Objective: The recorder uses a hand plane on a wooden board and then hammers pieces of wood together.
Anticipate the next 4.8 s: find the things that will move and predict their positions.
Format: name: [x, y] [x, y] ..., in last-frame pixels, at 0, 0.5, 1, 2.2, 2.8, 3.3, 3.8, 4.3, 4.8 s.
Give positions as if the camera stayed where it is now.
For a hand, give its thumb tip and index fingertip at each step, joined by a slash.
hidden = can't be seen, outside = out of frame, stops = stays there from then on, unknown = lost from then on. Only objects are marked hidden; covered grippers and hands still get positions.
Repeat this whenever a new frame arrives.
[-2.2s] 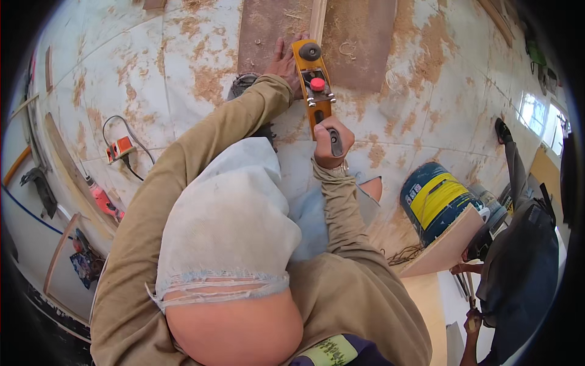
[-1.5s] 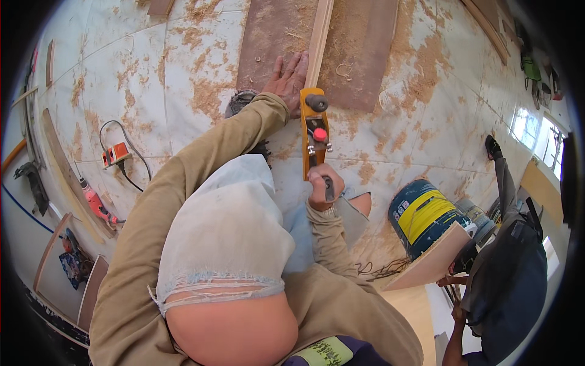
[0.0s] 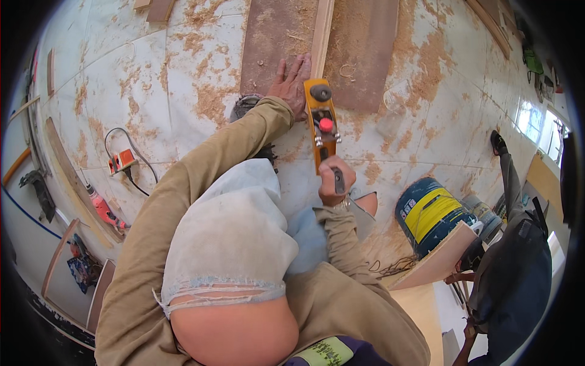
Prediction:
orange hand plane: [323, 128] [324, 122] [320, 135] [316, 119] [327, 95] [326, 111] [319, 130] [323, 123] [330, 58]
right hand: [325, 163]/[324, 167] [327, 162]/[326, 166] [328, 166]/[326, 170] [322, 152]/[321, 157] [334, 130]/[333, 136] [331, 146]/[330, 153] [325, 168]/[323, 173] [326, 160]/[325, 164] [342, 84]/[337, 90]

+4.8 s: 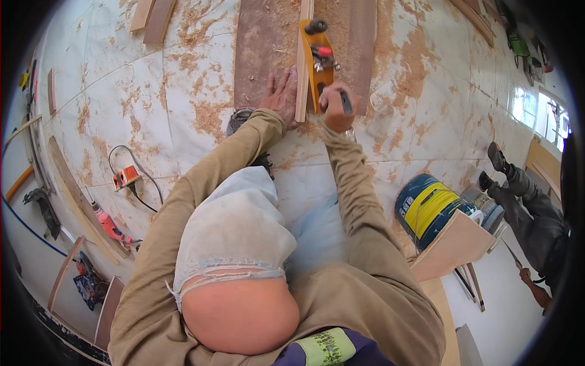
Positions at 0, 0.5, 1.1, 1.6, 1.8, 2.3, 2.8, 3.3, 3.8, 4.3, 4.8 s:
orange hand plane: [317, 66] outside [368, 192] [354, 186] [358, 190] [352, 185] [348, 184] [347, 189] [349, 186] [342, 187] [351, 190]
long pale wooden board: [303, 41] [303, 41] [303, 41] hidden outside hidden hidden hidden hidden hidden outside
left hand: [303, 114]/[300, 75] [311, 119]/[314, 75] [314, 135]/[304, 83] outside outside outside outside unknown
right hand: [330, 90]/[326, 96] outside [382, 210]/[376, 216] [373, 198]/[367, 203] [374, 201]/[369, 207] [371, 195]/[366, 201] [368, 193]/[364, 200] [367, 194]/[363, 201] [368, 191]/[363, 197] [359, 192]/[354, 199] [368, 199]/[364, 205]

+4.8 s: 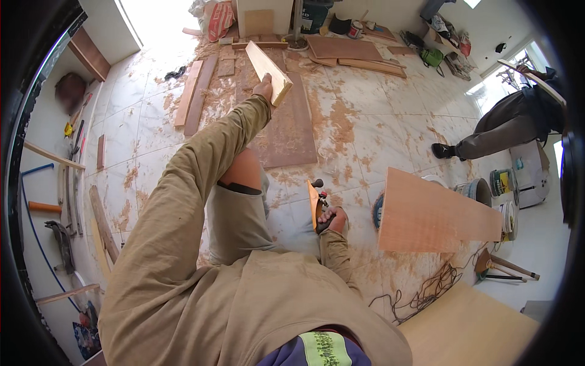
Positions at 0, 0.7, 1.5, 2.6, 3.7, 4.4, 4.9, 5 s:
orange hand plane: [318, 205] [318, 208] [315, 205] [320, 210] [302, 196] [291, 184] [293, 171] [292, 173]
long pale wooden board: [268, 70] [275, 68] [266, 66] [266, 93] [268, 131] [268, 126] stops
left hand: [266, 71]/[274, 80] [268, 74]/[282, 77] [260, 64]/[270, 72] [278, 128]/[275, 127] [278, 173]/[273, 170] [255, 160]/[245, 148] [281, 181]/[271, 152] [279, 183]/[271, 154]
right hand: [333, 208]/[332, 213] [335, 209]/[334, 215] [333, 207]/[331, 213] [336, 215]/[334, 221] [313, 207]/[311, 210] [299, 199]/[299, 204] [302, 188]/[300, 193] [302, 187]/[300, 193]

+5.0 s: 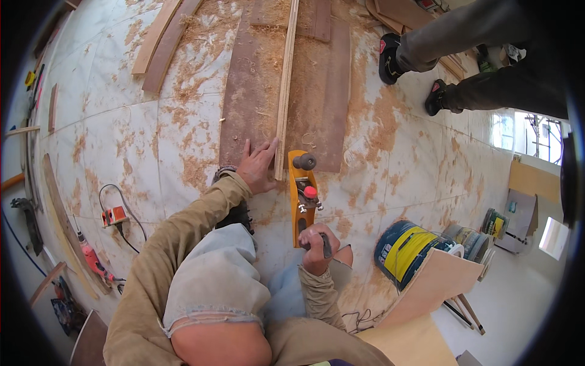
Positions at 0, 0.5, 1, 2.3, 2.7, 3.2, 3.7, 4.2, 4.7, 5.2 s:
orange hand plane: [304, 199] [302, 195] [287, 210] [297, 169] [290, 209] [291, 208] [290, 181] [297, 148] [299, 137] [300, 129]
left hand: [277, 184]/[274, 139] [280, 178]/[275, 131] [278, 178]/[275, 130] [279, 178]/[279, 129] [276, 177]/[276, 126] [276, 177]/[277, 125] stops
right hand: [315, 231]/[308, 236] [310, 229]/[305, 232] [288, 240]/[289, 243] [305, 200]/[300, 204] [293, 236]/[291, 239] [297, 227]/[293, 231] [297, 212]/[294, 217] [304, 183]/[299, 189] [308, 169]/[303, 175] [303, 162]/[300, 170]

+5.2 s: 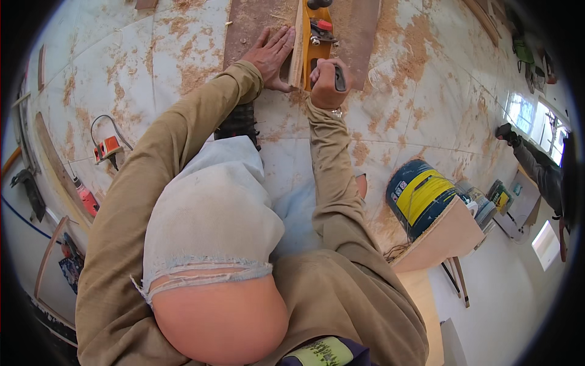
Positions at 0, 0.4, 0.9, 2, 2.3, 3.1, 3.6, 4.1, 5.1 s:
orange hand plane: [318, 37] [298, 127] [295, 112] [300, 111] [319, 24] [299, 119] [308, 63] [311, 37] [307, 54]
right hand: [320, 73]/[315, 81] [300, 167]/[299, 169] [298, 147]/[296, 150] [308, 139]/[305, 144] [333, 50]/[324, 60] [312, 148]/[305, 154] [324, 104]/[316, 111] [324, 62]/[315, 72] [312, 85]/[309, 95]

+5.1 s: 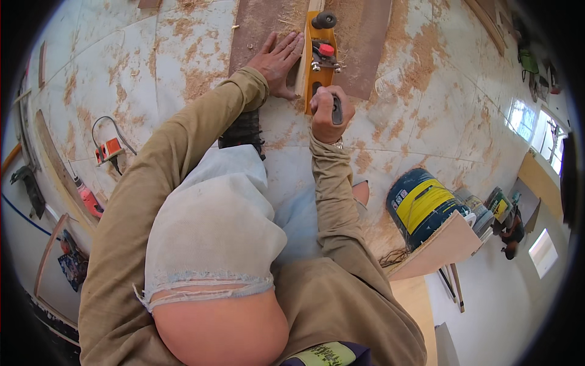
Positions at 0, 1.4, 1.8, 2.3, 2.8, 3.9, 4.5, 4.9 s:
orange hand plane: [321, 60] [309, 120] [329, 10] [317, 101] outside [326, 11] [333, 52] [314, 95]
right hand: [324, 94]/[320, 103] [318, 144]/[315, 149] [339, 27]/[333, 38] [311, 139]/[310, 147] [324, 18]/[320, 29] [348, 46]/[344, 56] [320, 78]/[320, 88] [308, 124]/[310, 131]

